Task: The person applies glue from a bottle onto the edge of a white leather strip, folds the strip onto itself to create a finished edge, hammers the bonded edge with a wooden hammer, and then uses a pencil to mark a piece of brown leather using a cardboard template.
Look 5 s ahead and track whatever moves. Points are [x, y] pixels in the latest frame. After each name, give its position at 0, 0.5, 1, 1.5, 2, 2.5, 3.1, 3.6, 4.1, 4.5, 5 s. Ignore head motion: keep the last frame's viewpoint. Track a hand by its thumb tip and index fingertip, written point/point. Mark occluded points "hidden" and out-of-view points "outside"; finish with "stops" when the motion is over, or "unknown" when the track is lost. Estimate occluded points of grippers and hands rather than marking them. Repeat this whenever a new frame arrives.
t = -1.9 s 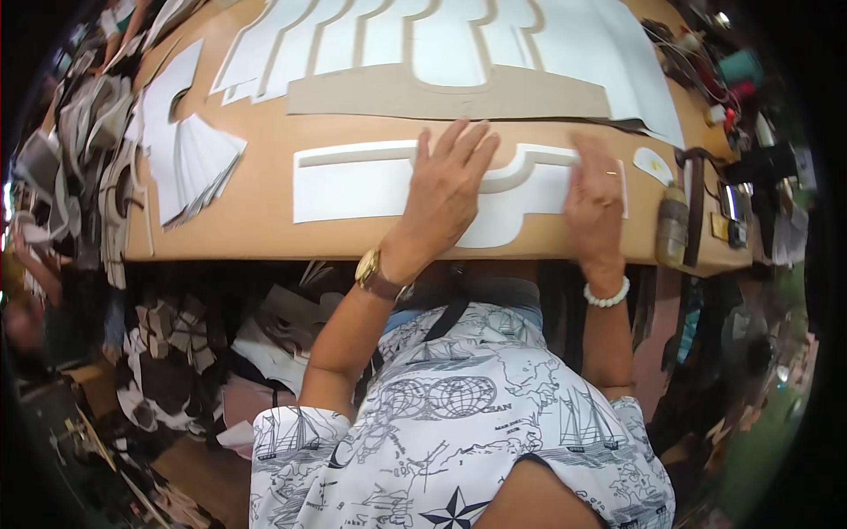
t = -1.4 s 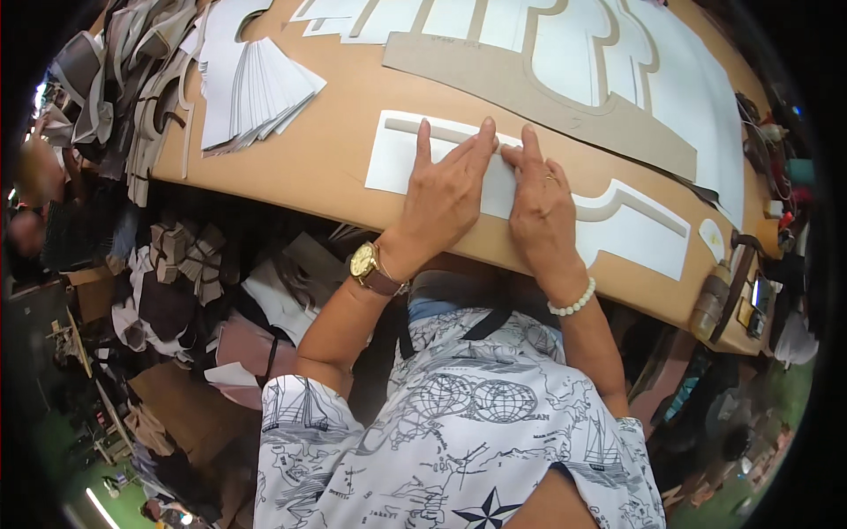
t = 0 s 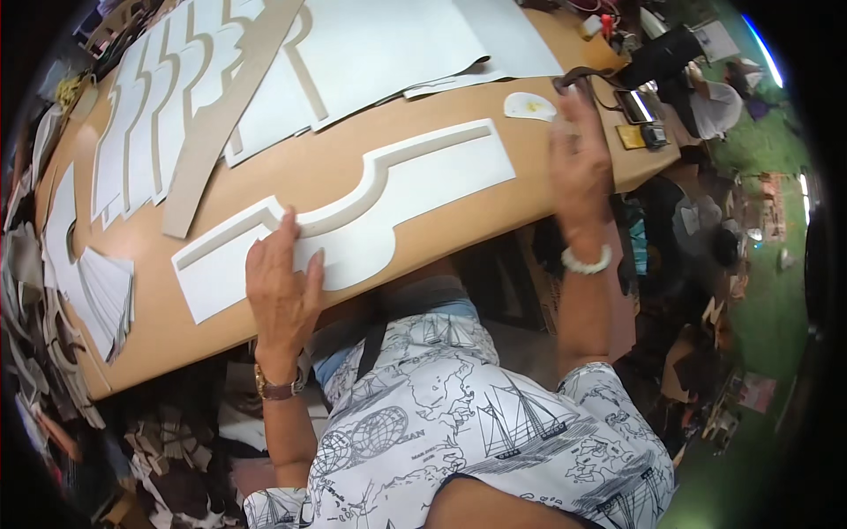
shaped leather piece, brown with white back and beige edge strip: [344, 238] [344, 238] [344, 238] [344, 238] [344, 238] [344, 238] [344, 238] [344, 238] [344, 238] [319, 271] [324, 99]
wooden-handled hammer: [589, 99] [651, 102] [558, 156] [495, 166] [423, 200] [314, 213] [201, 258] [186, 262] [637, 117] [588, 115] [597, 127]
left hand: [308, 259]/[286, 214] [208, 295]/[162, 284] [231, 288]/[171, 277] [228, 289]/[172, 277] [230, 289]/[172, 278] [240, 284]/[176, 276] [251, 283]/[156, 296] [242, 283]/[155, 293] [370, 253]/[304, 183] [428, 267]/[387, 193] [307, 78]/[337, 74]
right hand: [548, 129]/[556, 108] [636, 136]/[631, 138] [547, 209]/[570, 174] [504, 213]/[518, 171] [454, 252]/[454, 199] [372, 255]/[343, 202] [253, 261]/[212, 227] [244, 281]/[209, 230] [628, 147]/[634, 137] [594, 142]/[607, 130] [580, 84]/[506, 38]

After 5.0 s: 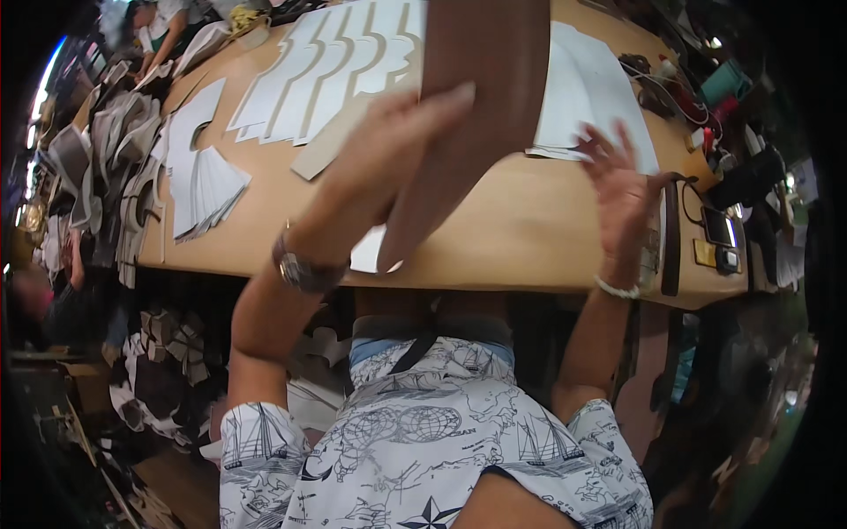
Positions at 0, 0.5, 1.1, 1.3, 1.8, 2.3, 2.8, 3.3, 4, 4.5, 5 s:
shaped leather piece, brown with white back and beige edge strip: [470, 112] [338, 166] [426, 258] stops
cardboard template: [337, 136] [337, 136] [337, 136] [337, 136] [338, 76] [332, 82] [409, 209] [414, 219] [423, 240] stops
left hand: [463, 97]/[480, 104] [198, 108]/[203, 89] [275, 201]/[244, 183] [301, 176]/[272, 165] [301, 189]/[273, 173] [218, 179]/[209, 165] [269, 223]/[265, 209] [272, 217]/[262, 198] [278, 223]/[266, 207] [275, 224]/[262, 207] [285, 223]/[265, 209]
right hand: [656, 171]/[611, 122] [559, 185]/[550, 150] [552, 128]/[564, 104] [497, 53]/[496, 42] [475, 31]/[480, 17] [582, 56]/[589, 36] [575, 190]/[587, 169] [578, 207]/[603, 181] stops

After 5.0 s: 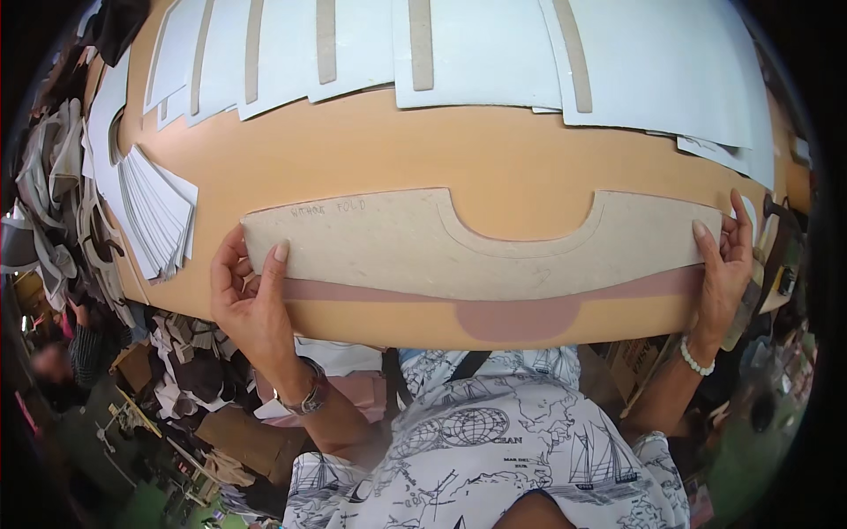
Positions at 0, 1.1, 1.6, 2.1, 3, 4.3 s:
cardboard template: [516, 270] [532, 269] [535, 271] [514, 266] [521, 267] [537, 270]
left hand: [277, 244]/[239, 226] [291, 246]/[257, 229] [291, 245]/[261, 226] [305, 247]/[258, 220] [309, 251]/[251, 226] [321, 248]/[288, 223]
right hand: [697, 223]/[725, 191] [705, 225]/[728, 193] [705, 226]/[728, 195] [693, 220]/[723, 189] [689, 228]/[722, 216] [676, 228]/[693, 216]

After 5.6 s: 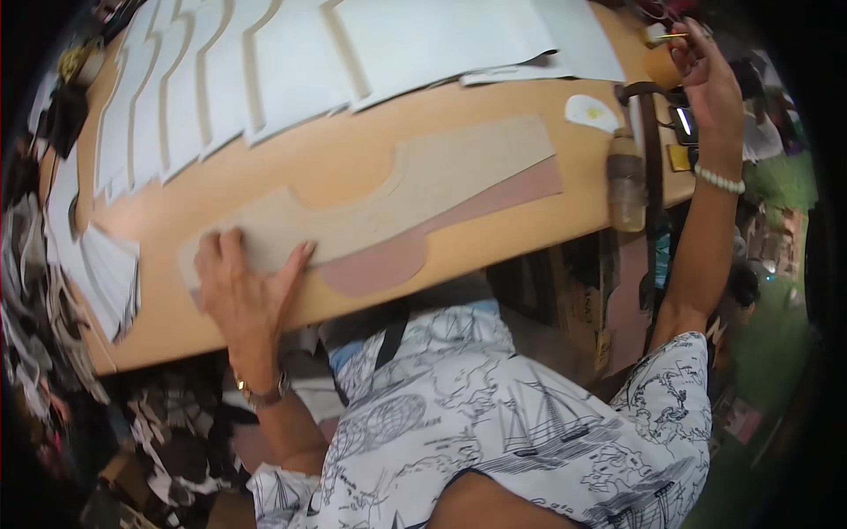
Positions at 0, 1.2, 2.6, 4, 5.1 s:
cardboard template: [357, 227] [387, 214] stops
thin yellow pencil: [672, 36] [194, 261] [291, 231] [578, 121] [590, 158]
left hand: [293, 251]/[238, 239] [176, 167]/[238, 201] [258, 230]/[247, 207] [441, 177]/[452, 170] [464, 158]/[531, 140]
right hand: [699, 33]/[679, 18] [187, 277]/[188, 270] [277, 243]/[288, 230] [570, 116]/[576, 107] [586, 143]/[577, 149]

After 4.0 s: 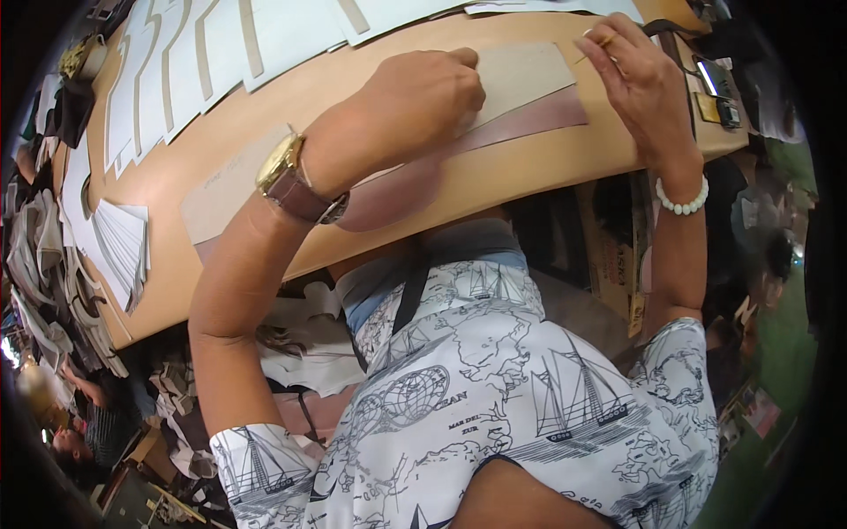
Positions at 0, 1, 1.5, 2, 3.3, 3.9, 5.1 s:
shaped leather piece, brown with white back and beige edge strip: [394, 193] [394, 193] [394, 193] [394, 193] [394, 193] [375, 168] [638, 218]
cardboard template: [483, 93] [483, 93] [483, 93] [483, 93] [389, 110] [335, 41] [335, 41]
thin yellow pencil: [596, 48] [614, 92] [595, 80] [580, 93] hidden hidden hidden
left hand: [454, 110]/[466, 104] [480, 93]/[550, 77] [475, 97]/[549, 79] [486, 94]/[546, 72] [356, 156]/[359, 78] [221, 197]/[174, 196] outside
right hand: [586, 41]/[592, 35] [608, 76]/[600, 84] [570, 65]/[579, 71] [569, 75]/[553, 62] unknown

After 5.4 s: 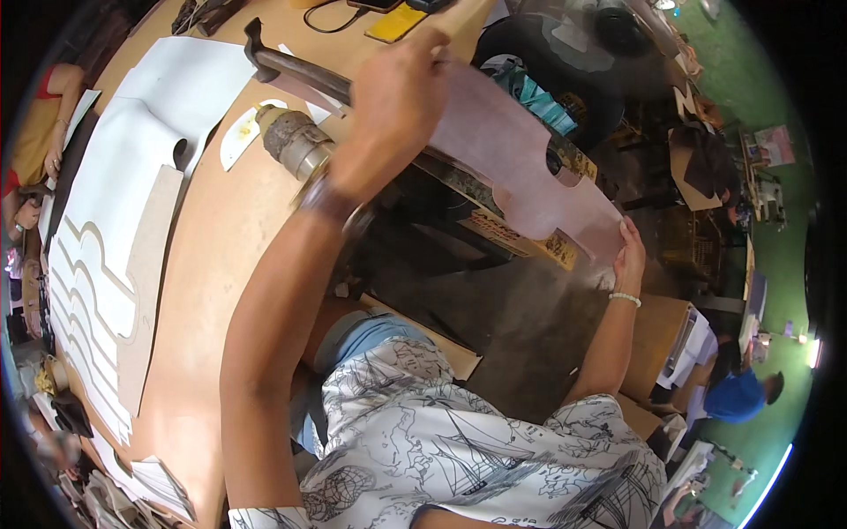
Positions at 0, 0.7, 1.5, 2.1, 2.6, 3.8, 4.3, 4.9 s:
shaped leather piece, brown with plain white back: hidden hidden [124, 512] [131, 502] [179, 458] [227, 348] stops
left hand: [431, 72]/[429, 43] [440, 227]/[445, 194] [175, 388]/[160, 383] [183, 497]/[176, 501] [197, 397]/[170, 370] [165, 487]/[155, 492] [167, 508]/[177, 515] [141, 522]/[137, 522]
right hand: [619, 219]/[620, 211] [614, 221]/[620, 217] [230, 385]/[199, 353] [249, 376]/[221, 350] [245, 417]/[204, 373] [249, 271]/[229, 230] [262, 238]/[252, 208] [262, 266]/[243, 244]

